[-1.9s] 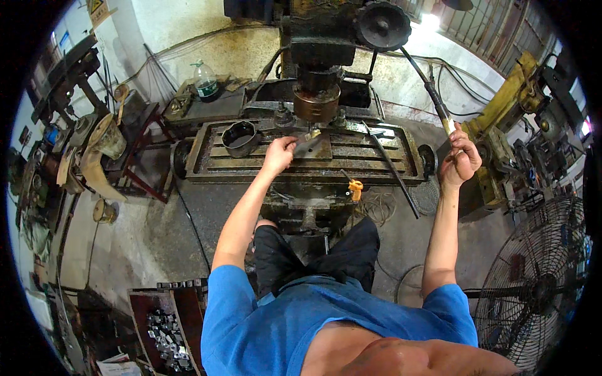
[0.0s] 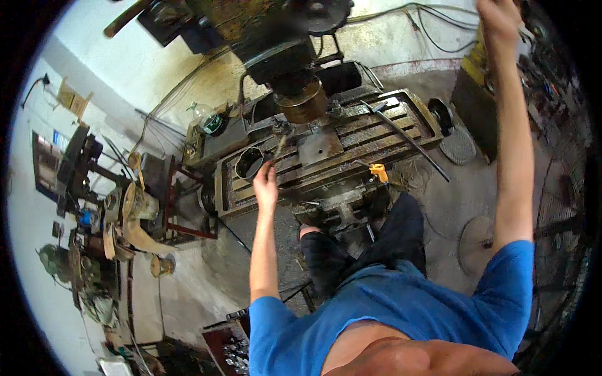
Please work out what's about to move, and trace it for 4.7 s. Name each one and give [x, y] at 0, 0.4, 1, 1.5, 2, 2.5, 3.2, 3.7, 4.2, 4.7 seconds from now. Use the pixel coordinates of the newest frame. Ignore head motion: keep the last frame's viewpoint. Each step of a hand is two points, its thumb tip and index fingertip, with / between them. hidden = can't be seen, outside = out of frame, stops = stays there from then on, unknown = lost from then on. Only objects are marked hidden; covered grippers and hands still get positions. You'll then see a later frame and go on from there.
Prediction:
small wooden-handled brush: [279, 149] [258, 154] [258, 159] stops
orange air blow gun: [378, 172] [378, 172] [393, 164] [341, 144] [367, 143] [356, 168] [349, 197] [263, 286] [290, 274] [335, 229]
small metal block: hidden hidden hidden hidden hidden hidden [230, 345] [226, 290] [251, 268] [276, 218]
left hand: [271, 170]/[270, 164] [265, 172]/[257, 159] [219, 242]/[209, 234] [204, 282]/[197, 276] [225, 353]/[218, 351] [245, 350]/[238, 349] [235, 345]/[230, 345] [217, 292]/[217, 287] [241, 262]/[246, 263] [271, 213]/[272, 214]
right hand: outside [400, 175]/[400, 165] [388, 179]/[386, 169] [356, 151]/[361, 147] [384, 148]/[389, 143] [378, 173]/[382, 166] [372, 201]/[369, 194] [293, 280]/[290, 271] [319, 270]/[317, 260] [362, 229]/[362, 218]

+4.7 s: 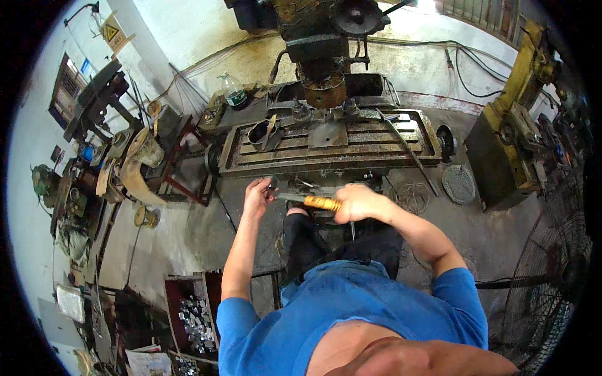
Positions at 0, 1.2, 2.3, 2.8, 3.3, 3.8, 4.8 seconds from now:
machine feed lever with pale grip: hidden hidden [418, 37] [422, 50] [423, 58] [432, 67] [432, 60]
orange air blow gun: [321, 202] [375, 173] stops
small metal block: [271, 185] [325, 128] [327, 123] [329, 123] hidden hidden hidden
left hand: [268, 179]/[268, 181] [324, 133]/[324, 126] [331, 127]/[320, 127] [332, 126]/[320, 127] [305, 142]/[304, 135] [171, 256]/[167, 251] [187, 314]/[183, 316]
right hand: [345, 212]/[348, 203] [385, 185]/[387, 182] [487, 86]/[485, 67] [470, 97]/[474, 94] [464, 110]/[466, 105] [474, 104]/[470, 91] [482, 95]/[477, 86]

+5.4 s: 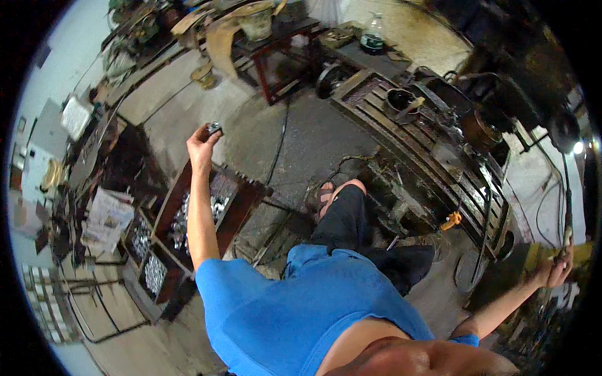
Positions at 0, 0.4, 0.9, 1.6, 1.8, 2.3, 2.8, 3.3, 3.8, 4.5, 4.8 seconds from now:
orange air blow gun: [451, 221] [451, 221] [451, 221] [471, 224] [460, 199] [457, 183] [429, 204] [488, 204] [447, 216] [449, 221] [449, 221]
small metal block: [214, 128] [288, 106] [300, 116] [267, 127] [268, 126] [294, 124] [396, 150] [452, 153] [450, 151] [452, 144] [452, 143]
left hand: [219, 133]/[212, 125] [292, 111]/[284, 102] [301, 108]/[299, 108] [265, 118]/[268, 121] [265, 118]/[267, 121] [294, 115]/[294, 118] [401, 143]/[400, 145] [450, 160]/[447, 147] [447, 155]/[450, 147] [452, 150]/[451, 139] [452, 148]/[447, 139]

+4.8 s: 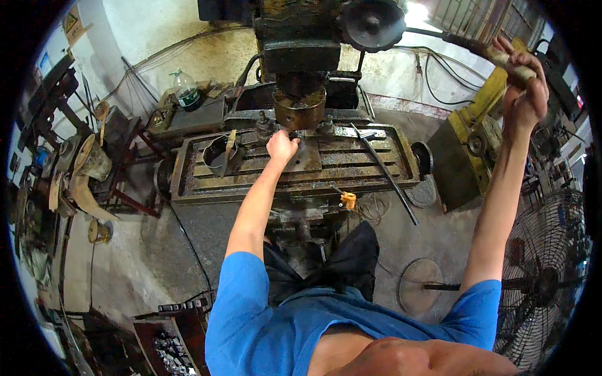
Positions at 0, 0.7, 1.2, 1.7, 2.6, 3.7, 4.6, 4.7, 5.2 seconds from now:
small wooden-handled brush: [229, 149] [229, 149] [229, 149] [229, 149] [279, 133] [288, 148] [295, 142] [295, 142] [289, 140]
machine feed lever with pale grip: [470, 45] [454, 79] [454, 81] [446, 89] [447, 90] [432, 101] [443, 90] [445, 87] hidden
left hand: [298, 140]/[288, 136] [299, 141]/[286, 141] [300, 141]/[287, 142] [274, 143]/[266, 130] [278, 139]/[277, 135] [275, 157]/[276, 152] [283, 151]/[284, 148] [283, 151]/[284, 147] [280, 146]/[279, 142]
right hand: [536, 81]/[518, 55] [499, 137]/[492, 119] [495, 140]/[489, 122] [481, 151]/[477, 134] [482, 149]/[477, 134] [459, 166]/[454, 155] [482, 138]/[476, 133] [485, 135]/[478, 130] [520, 70]/[514, 80]

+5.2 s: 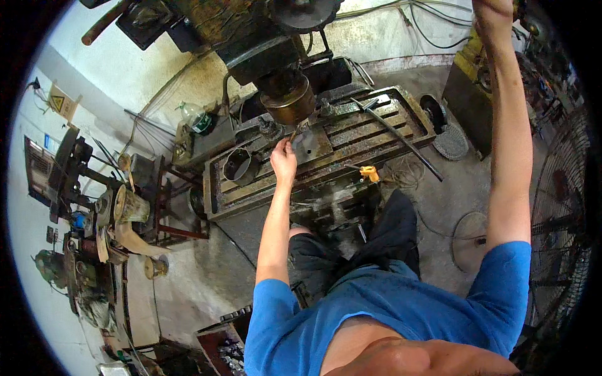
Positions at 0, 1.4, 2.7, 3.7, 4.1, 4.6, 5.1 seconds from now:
small wooden-handled brush: [294, 134] [240, 163] stops
orange air blow gun: [369, 173] [354, 155] [306, 261] [311, 255] [308, 258] [293, 270] [308, 232]
small metal block: hidden hidden hidden hidden [222, 355] [194, 324] [255, 228]
left hand: [287, 142]/[286, 139] [209, 241]/[201, 230] [220, 331]/[214, 328] [226, 354]/[224, 356] [223, 354]/[224, 360] [192, 328]/[193, 322] [255, 230]/[253, 224]
right hand: outside [366, 173]/[366, 160] [324, 263]/[321, 253] [329, 256]/[323, 247] [327, 259]/[320, 249] [315, 270]/[300, 260] [335, 232]/[334, 223]

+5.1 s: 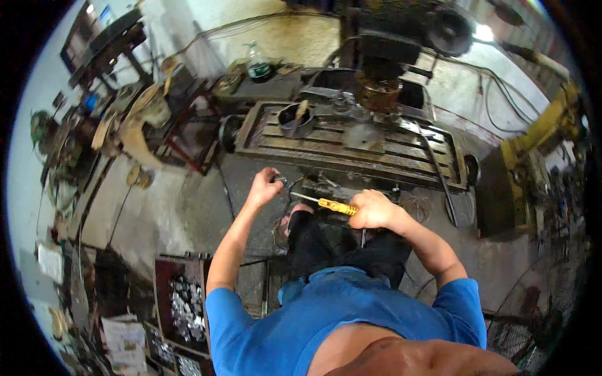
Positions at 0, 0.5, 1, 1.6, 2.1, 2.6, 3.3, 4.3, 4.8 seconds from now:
machine feed lever with pale grip: [522, 53] [522, 53] [522, 53] [522, 53] [517, 85] [503, 101] [499, 108] [501, 117] [499, 101]
orange air blow gun: [337, 207] [415, 171] [398, 180] [403, 188] stops
small metal block: [280, 180] [367, 132] [363, 131] [365, 122] [366, 121] [362, 120] hidden hidden hidden
left hand: [280, 182]/[281, 176] [361, 133]/[365, 126] [360, 136]/[361, 127] [365, 128]/[361, 119] [367, 127]/[357, 124] [363, 126]/[355, 120] [286, 153]/[285, 149] [171, 215]/[170, 214] [176, 283]/[168, 285]
right hand: [360, 219]/[360, 211] [420, 192]/[423, 191] [402, 192]/[399, 187] [459, 178]/[458, 164] [561, 144]/[550, 111] [524, 166]/[524, 146] [515, 171]/[515, 154] [518, 166]/[517, 152] [535, 156]/[529, 136]

